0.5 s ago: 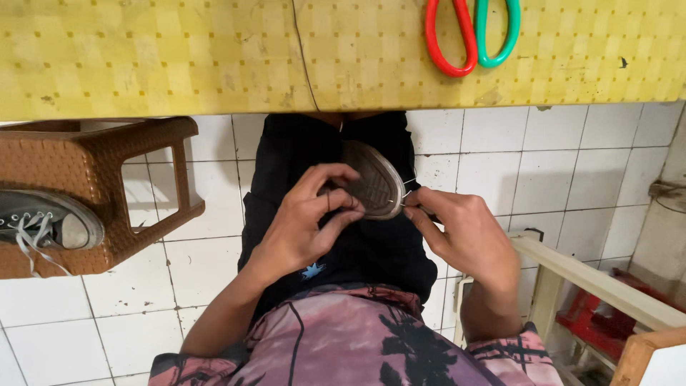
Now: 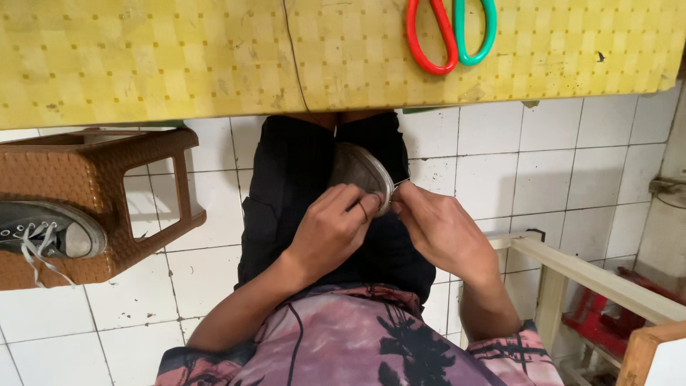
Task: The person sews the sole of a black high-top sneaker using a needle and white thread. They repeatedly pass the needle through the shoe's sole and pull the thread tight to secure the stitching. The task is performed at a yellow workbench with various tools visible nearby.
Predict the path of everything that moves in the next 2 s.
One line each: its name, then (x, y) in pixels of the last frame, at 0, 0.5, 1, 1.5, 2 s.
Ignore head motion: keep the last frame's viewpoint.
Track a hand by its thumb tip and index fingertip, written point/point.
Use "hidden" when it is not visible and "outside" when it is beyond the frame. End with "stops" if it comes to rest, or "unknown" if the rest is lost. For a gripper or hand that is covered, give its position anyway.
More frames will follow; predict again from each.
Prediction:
sneaker with worn gray-brown sole: (361, 179) (366, 179) (378, 183) (375, 181) (363, 175)
sewing needle with handle: (398, 197) (402, 199) (413, 202) (453, 204) (416, 235)
white thread: (398, 186) (404, 183) (414, 192) (411, 192) (399, 184)
left hand: (375, 200)/(374, 205) (383, 204)/(377, 214) (402, 216)/(374, 219) (384, 209)/(381, 186) (365, 200)/(371, 194)
right hand: (402, 206)/(400, 209) (413, 202)/(402, 209) (428, 203)/(413, 204) (472, 206)/(458, 205) (427, 213)/(424, 219)

